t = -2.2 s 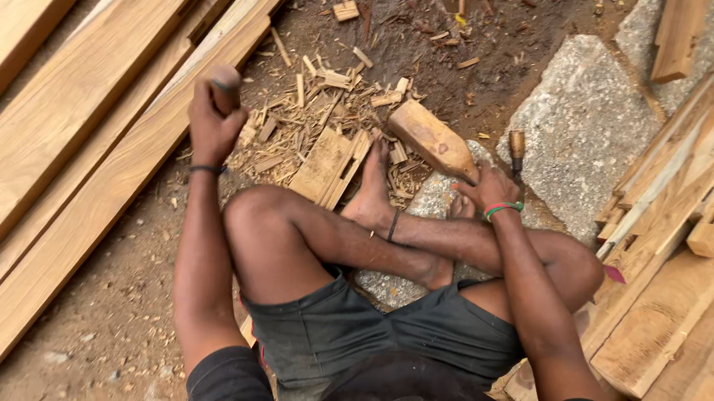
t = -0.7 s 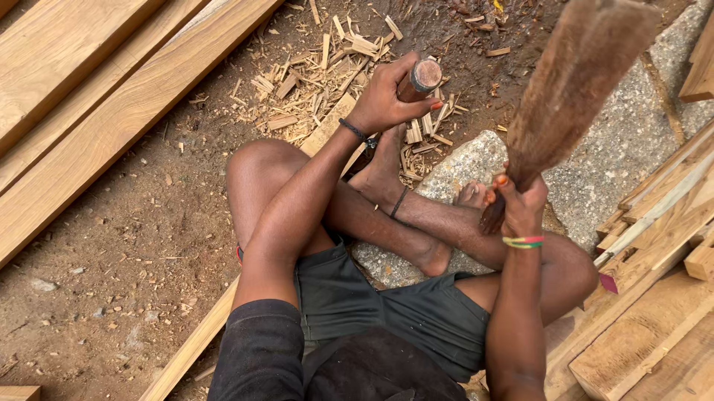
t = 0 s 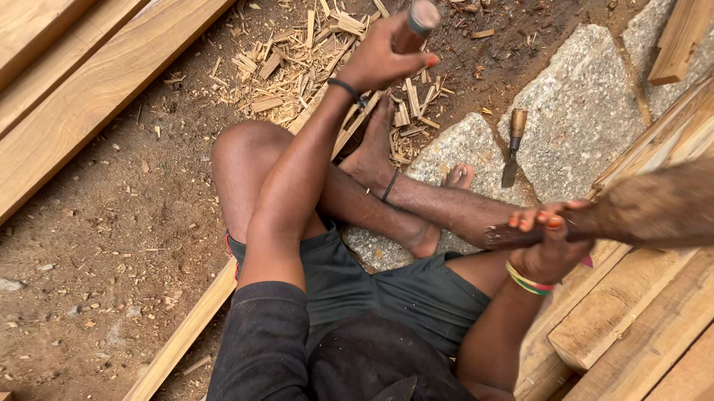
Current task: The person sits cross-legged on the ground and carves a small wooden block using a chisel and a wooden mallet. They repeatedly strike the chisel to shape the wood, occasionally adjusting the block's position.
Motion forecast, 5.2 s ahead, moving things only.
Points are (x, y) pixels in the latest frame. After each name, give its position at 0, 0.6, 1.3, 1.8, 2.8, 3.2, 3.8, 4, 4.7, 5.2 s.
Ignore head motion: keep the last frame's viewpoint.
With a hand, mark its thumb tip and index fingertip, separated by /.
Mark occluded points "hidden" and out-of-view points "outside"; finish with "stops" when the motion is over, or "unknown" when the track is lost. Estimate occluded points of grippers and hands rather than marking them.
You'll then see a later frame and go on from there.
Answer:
wooden mallet: (641, 212) (652, 242) (654, 200) (591, 117) (642, 158) (472, 81) (471, 105) (468, 115) (632, 220) (623, 233)
large chisel with green ferrule: (408, 38) (372, 47) (423, 76) (417, 93) (409, 84) (402, 75) (400, 75) (403, 73) (318, 18) (371, 49)
left hand: (437, 64)/(432, 26) (408, 15)/(394, 22) (443, 99)/(434, 69) (434, 116)/(422, 100) (427, 105)/(421, 85) (420, 92)/(418, 75) (419, 97)/(418, 71) (416, 93)/(409, 74) (351, 18)/(343, 12) (402, 65)/(392, 38)
right hand: (555, 221)/(572, 209) (593, 227)/(613, 224) (573, 179)/(587, 179) (508, 189)/(532, 191) (544, 175)/(558, 180) (494, 157)/(518, 144) (478, 180)/(504, 163) (468, 189)/(495, 175) (540, 226)/(554, 226) (537, 230)/(548, 233)

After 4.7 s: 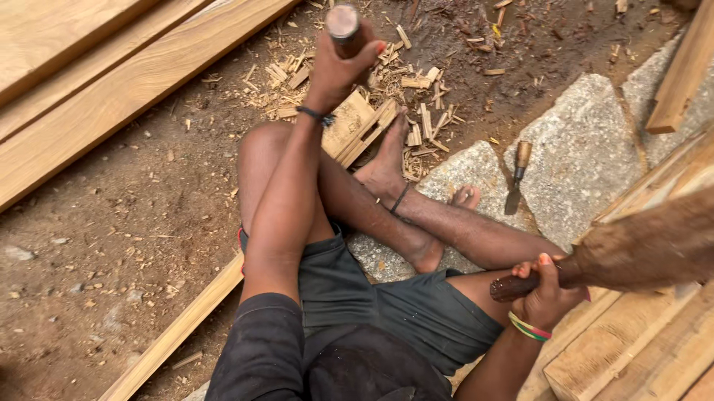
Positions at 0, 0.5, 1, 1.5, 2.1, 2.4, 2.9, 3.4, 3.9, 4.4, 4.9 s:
wooden mallet: (630, 254) (622, 266) (622, 251) (627, 244) (628, 216) (625, 203) (495, 91) (488, 98) (505, 132) (537, 226) (495, 217)
large chisel with green ferrule: (350, 45) (394, 77) (369, 71) (366, 74) (362, 70) (374, 66) (409, 78) (412, 104) (416, 105) (379, 94) (398, 80)
left hand: (381, 48)/(373, 42) (422, 94)/(413, 70) (391, 51)/(383, 55) (387, 50)/(382, 54) (380, 42)/(377, 48) (400, 53)/(390, 52) (437, 90)/(433, 76) (437, 117)/(431, 69) (430, 122)/(437, 97) (407, 107)/(388, 101) (405, 96)/(397, 58)
right hand: (543, 254)/(556, 255) (539, 258)/(549, 262) (541, 250)/(551, 249) (543, 241)/(556, 242) (528, 232)/(545, 235) (531, 215)/(552, 214) (514, 166)/(547, 157) (528, 165)/(563, 150) (525, 201)/(557, 192) (476, 276)/(484, 279) (461, 273)/(466, 270)

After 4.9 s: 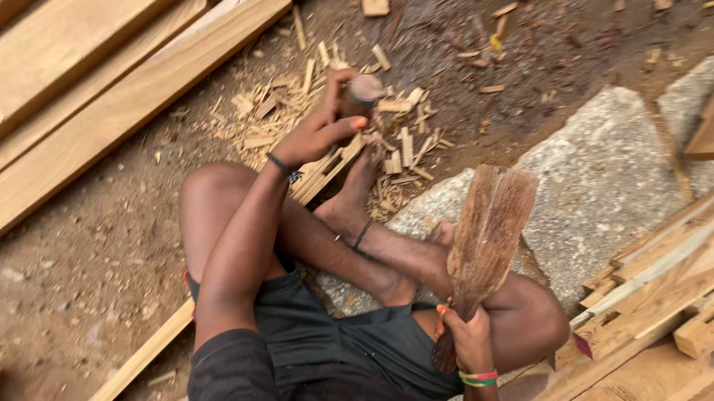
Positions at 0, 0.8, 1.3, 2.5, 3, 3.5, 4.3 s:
wooden mallet: (485, 247) (485, 240) (488, 240) (609, 308) (537, 174) (640, 283) hidden
large chisel with green ferrule: (357, 102) (370, 131) (370, 153) (378, 146) (373, 149) (381, 143) (374, 148)
left hand: (361, 123)/(359, 75) (393, 153)/(390, 131) (393, 177)/(383, 155) (391, 169)/(387, 147) (384, 174)/(388, 148) (392, 168)/(385, 150) (385, 177)/(383, 155)
right hand: (441, 308)/(447, 304) (443, 297)/(449, 292) (444, 293)/(451, 292) (620, 294)/(633, 296) (466, 253)/(490, 249) (584, 247)/(599, 254) unknown

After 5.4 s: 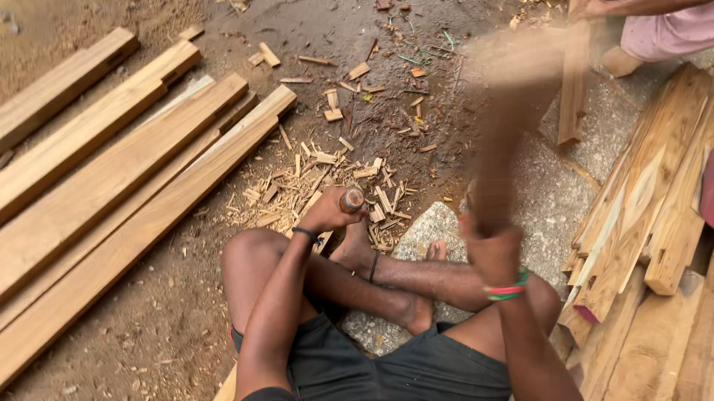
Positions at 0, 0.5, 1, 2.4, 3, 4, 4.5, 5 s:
wooden mallet: (504, 134) (537, 187) (369, 209) (396, 197) (394, 204) (508, 254) (517, 252) (394, 196)
large chisel with green ferrule: (349, 204) (339, 195) hidden (304, 222) (375, 226) (378, 249) (353, 220) (355, 227)
left hand: (363, 216)/(356, 205) (359, 207)/(351, 200) (359, 213)/(355, 198) (331, 216)/(319, 207) (382, 236)/(377, 215) (403, 258)/(401, 242) (374, 234)/(368, 217) (374, 241)/(373, 212)
right hand: (472, 212)/(483, 201) (486, 243)/(501, 243) (425, 246)/(439, 230) (393, 274)/(397, 263) (393, 281)/(396, 271) (489, 295)/(528, 286) (524, 257)/(561, 250) (454, 258)/(479, 217)

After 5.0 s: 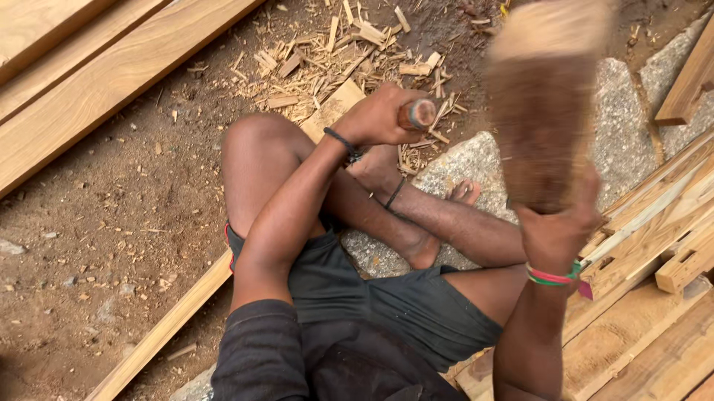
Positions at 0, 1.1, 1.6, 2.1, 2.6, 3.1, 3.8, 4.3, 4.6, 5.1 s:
wooden mallet: (547, 117) (476, 108) (476, 101) (459, 98) (459, 98) (459, 98) (452, 97) (458, 92) (496, 88) (526, 185)
large chisel with green ferrule: (411, 116) (384, 94) (213, 86) (200, 128) (213, 132) stops
small wide-blade chisel with tan handle: (534, 154) (534, 154) (534, 154) (531, 156) (554, 113) (383, 57) (423, 121) (415, 115) (416, 117) (425, 122)
left hand: (423, 137)/(435, 100) (403, 98)/(398, 86) (237, 87)/(219, 81) (238, 99)/(217, 70) (450, 128)/(461, 52) (400, 66)/(396, 55) (430, 140)/(423, 129) (423, 137)/(417, 126) (419, 140)/(418, 123) (434, 147)/(420, 127)
right hand: (516, 186)/(579, 152) (479, 161)/(506, 132) (483, 135)/(506, 127) (520, 153)/(535, 154) (526, 102)/(542, 105) (437, 140)/(456, 125) (459, 147)/(493, 134) (466, 140)/(483, 132) (490, 150)/(503, 145) (451, 217)/(459, 213)

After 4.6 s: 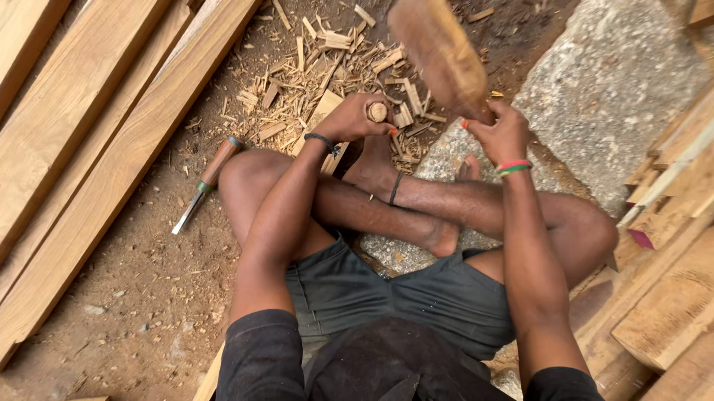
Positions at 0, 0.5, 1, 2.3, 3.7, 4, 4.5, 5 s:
wooden mallet: (446, 65) (498, 149) (446, 163) (433, 166) (453, 162) (534, 150) (550, 163) (556, 172)
small wide-blade chisel with tan handle: (375, 114) (375, 117) (388, 113) stops
left hand: (391, 134)/(387, 119) (400, 137)/(383, 122) (411, 136)/(408, 112) (409, 142)/(407, 127) (413, 134)/(414, 103) stops
right hand: (466, 125)/(478, 116) (441, 199)/(449, 195) (431, 210)/(440, 207) (427, 210)/(438, 206) (432, 208)/(444, 207) (476, 191)/(508, 182) (480, 188)/(522, 179) (486, 185)/(525, 175)

